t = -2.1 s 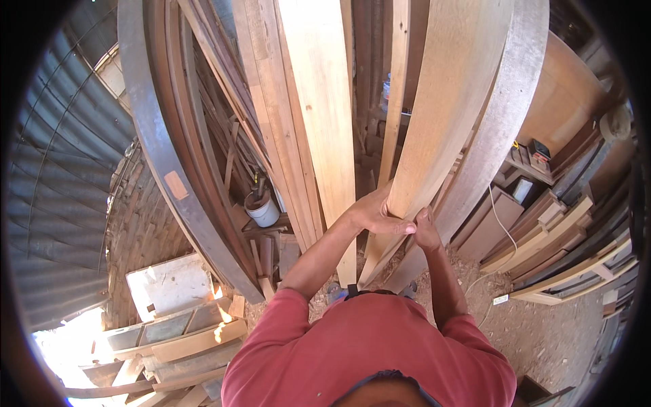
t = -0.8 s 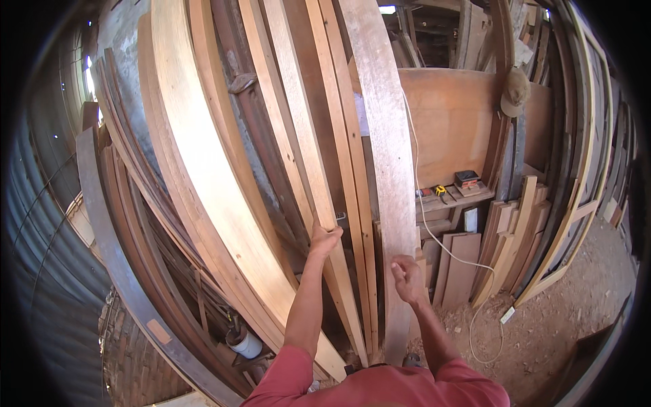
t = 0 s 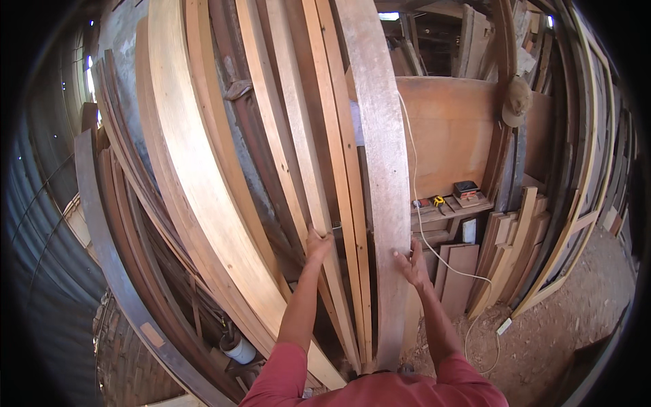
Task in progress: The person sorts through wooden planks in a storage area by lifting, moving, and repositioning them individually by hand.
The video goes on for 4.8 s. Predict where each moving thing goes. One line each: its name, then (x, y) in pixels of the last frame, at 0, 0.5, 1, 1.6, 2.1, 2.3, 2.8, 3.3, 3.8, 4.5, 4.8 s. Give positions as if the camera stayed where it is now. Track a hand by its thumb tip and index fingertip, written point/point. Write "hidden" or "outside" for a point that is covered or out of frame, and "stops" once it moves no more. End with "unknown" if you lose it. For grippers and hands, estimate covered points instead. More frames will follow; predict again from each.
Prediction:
thick pale yellow plank: (216, 193) (216, 193) (224, 223) (219, 236) (215, 277) (181, 254) (266, 231) (306, 210) (292, 188) (240, 214) (226, 226)
pinkish plank with dark knot: (310, 173) (313, 186) (308, 200) stops
weathered grey-white plank: (390, 173) (390, 173) (390, 173) (390, 173) (390, 173) (390, 173) (390, 173) (371, 206) (350, 195) (360, 201) (361, 194)
left hand: (327, 235)/(315, 226) (335, 278)/(315, 265) (269, 265)/(222, 261) (263, 276)/(220, 262) (253, 334)/(237, 295) (246, 348)/(244, 312) (295, 324)/(291, 311) (322, 272)/(311, 265) (318, 268)/(309, 263) (282, 292)/(271, 283) (264, 292)/(256, 286)
right hand: (395, 253)/(406, 239) (392, 249)/(391, 246) (380, 250)/(380, 247) (357, 274)/(362, 264) (278, 307)/(274, 277) (246, 353)/(243, 291) (296, 291)/(294, 263) (377, 232)/(386, 222) (358, 262)/(374, 258) (378, 256)/(382, 246) (379, 253)/(388, 236)

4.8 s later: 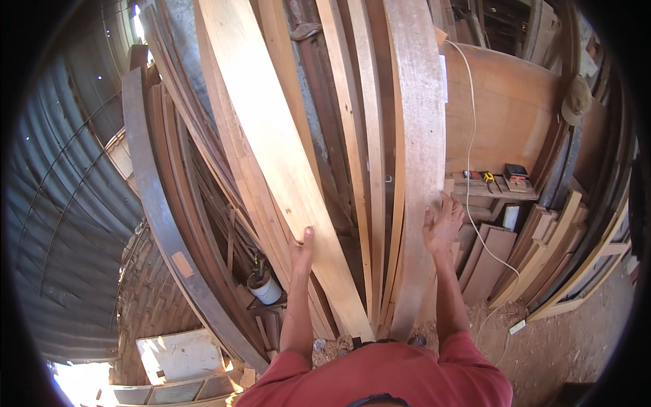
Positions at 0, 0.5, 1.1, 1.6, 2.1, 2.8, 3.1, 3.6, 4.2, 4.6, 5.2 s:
thick pale yellow plank: (283, 158) (281, 156) (290, 173) (297, 202) stops
pinkish plank with dark knot: (374, 142) (373, 142) (382, 146) (382, 156) (464, 153) (368, 139) (370, 134) (383, 182) (380, 195) (377, 204) (371, 152)
weathered grey-white plank: (423, 148) (425, 147) (425, 147) (425, 147) (425, 147) (425, 147) (424, 138) (422, 186) (425, 201) (423, 204) (415, 209)
left hand: (309, 229)/(302, 222) (306, 221)/(296, 221) (312, 242)/(292, 237) (368, 236)/(364, 223) (399, 264)/(399, 275) (381, 219)/(369, 208) (377, 203)/(361, 197) (365, 193)/(368, 196) (365, 193)/(366, 197) (381, 227)/(365, 220) (379, 249)/(361, 248)
right hand: (430, 210)/(441, 195) (371, 180)/(387, 157) (378, 169)/(392, 153) (376, 209)/(388, 195) (419, 256)/(438, 236) (401, 207)/(414, 194) (429, 188)/(444, 182) (425, 195)/(430, 200) (426, 192)/(429, 200) (429, 198)/(444, 197) (392, 187)/(387, 190)

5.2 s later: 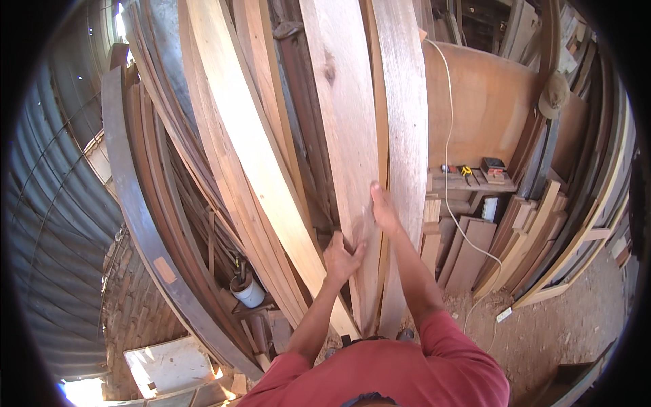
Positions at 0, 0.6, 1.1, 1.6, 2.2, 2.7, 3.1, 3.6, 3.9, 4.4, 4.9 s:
pinkish plank with dark knot: (353, 148) (377, 130) (373, 135) (358, 127) (351, 200) (361, 196) (357, 199) (357, 203) (361, 196) (358, 176) (364, 152)
left hand: (363, 244)/(345, 243) (379, 276)/(367, 262) (358, 232)/(365, 224) (343, 231)/(363, 228) (356, 225)/(343, 215) (362, 235)/(348, 221) (357, 235)/(346, 224) (356, 239)/(347, 229) (366, 227)/(327, 202) (349, 220)/(340, 205) (345, 217)/(332, 209)
right hand: (374, 182)/(368, 185) (394, 181)/(368, 191) (392, 188)/(368, 197) (357, 232)/(370, 204) (359, 197)/(363, 195) (364, 200)/(366, 197) (365, 232)/(368, 225) (362, 248)/(372, 235) (358, 256)/(373, 248) (359, 240)/(374, 223) (365, 218)/(365, 212)

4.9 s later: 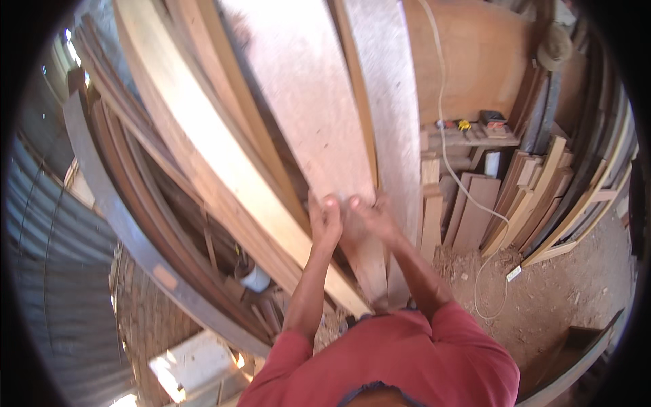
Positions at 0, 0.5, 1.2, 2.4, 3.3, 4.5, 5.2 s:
thick pale yellow plank: (214, 158) (214, 158) (214, 158) (214, 158) (230, 150) (327, 102) (386, 92)
pinkish plank with dark knot: (323, 137) (319, 102) (348, 148) (309, 116) stops
weathered grey-white plank: (397, 127) (397, 127) (397, 139) (402, 127) (393, 114) (384, 97) (384, 97)
left hand: (329, 198)/(316, 188) (333, 168)/(318, 166) (328, 176)/(338, 171) (343, 207)/(342, 197) (271, 207)/(269, 203) (358, 245)/(342, 241) (375, 268)/(359, 256)
right hand: (351, 198)/(352, 188) (378, 170)/(394, 145) (405, 150)/(417, 145) (410, 151)/(420, 151) (407, 152)/(417, 145) (355, 194)/(359, 188) (395, 201)/(397, 193)

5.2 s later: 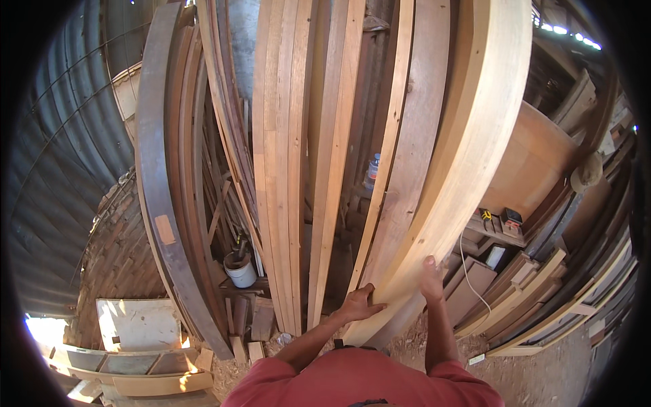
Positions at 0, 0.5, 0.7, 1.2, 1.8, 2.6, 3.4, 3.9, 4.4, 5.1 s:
thick pale yellow plank: (468, 168) (505, 191) (510, 206) (525, 224) (517, 214) (511, 216) (551, 249) (545, 298) (557, 284) (541, 261)
pinkish plank with dark knot: (415, 153) (415, 153) (415, 153) (426, 159) (428, 160) (404, 169) (469, 180) (514, 198) (520, 224) (480, 236)
left hand: (384, 308)/(371, 293) (387, 313)/(385, 296) (383, 257)/(372, 234) (412, 195)/(386, 170) (411, 208)/(382, 180) (376, 228)/(369, 216) (422, 268)/(411, 250) (425, 303)/(414, 283) (423, 316)/(415, 293) (413, 303)/(405, 283)
right hand: (429, 256)/(427, 251) (455, 278)/(448, 263) (458, 282)/(451, 267) (468, 293)/(456, 282) (462, 292)/(453, 277) (454, 295)/(446, 277) (462, 325)/(452, 307) (467, 342)/(452, 329) (457, 347)/(450, 325) (457, 338)/(455, 312)

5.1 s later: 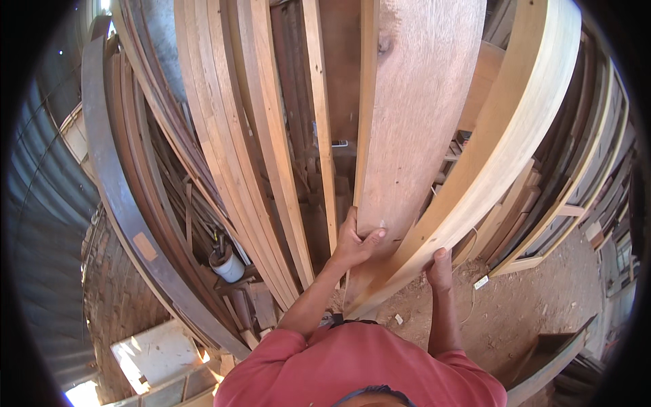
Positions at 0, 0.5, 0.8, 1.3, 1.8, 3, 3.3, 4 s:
thick pale yellow plank: (498, 158) (546, 202) (543, 208) (504, 159) (515, 160) (472, 136) (454, 128) (350, 100)
pinkish plank with dark knot: (409, 132) (450, 139) (454, 144) (425, 129) (399, 123) (354, 94) (347, 94) hidden
left hand: (384, 230)/(371, 213) (391, 242)/(378, 223) (391, 244)/(379, 223) (382, 225)/(368, 212) (369, 211)/(358, 197) (354, 163)/(334, 152) (353, 173)/(337, 160) (332, 267)/(332, 272)
right hand: (442, 253)/(433, 232) (468, 277)/(457, 255) (461, 278)/(451, 259) (433, 261)/(430, 235) (446, 256)/(438, 235) (426, 241)/(414, 239) (416, 234)/(408, 231) (359, 194)/(360, 190)

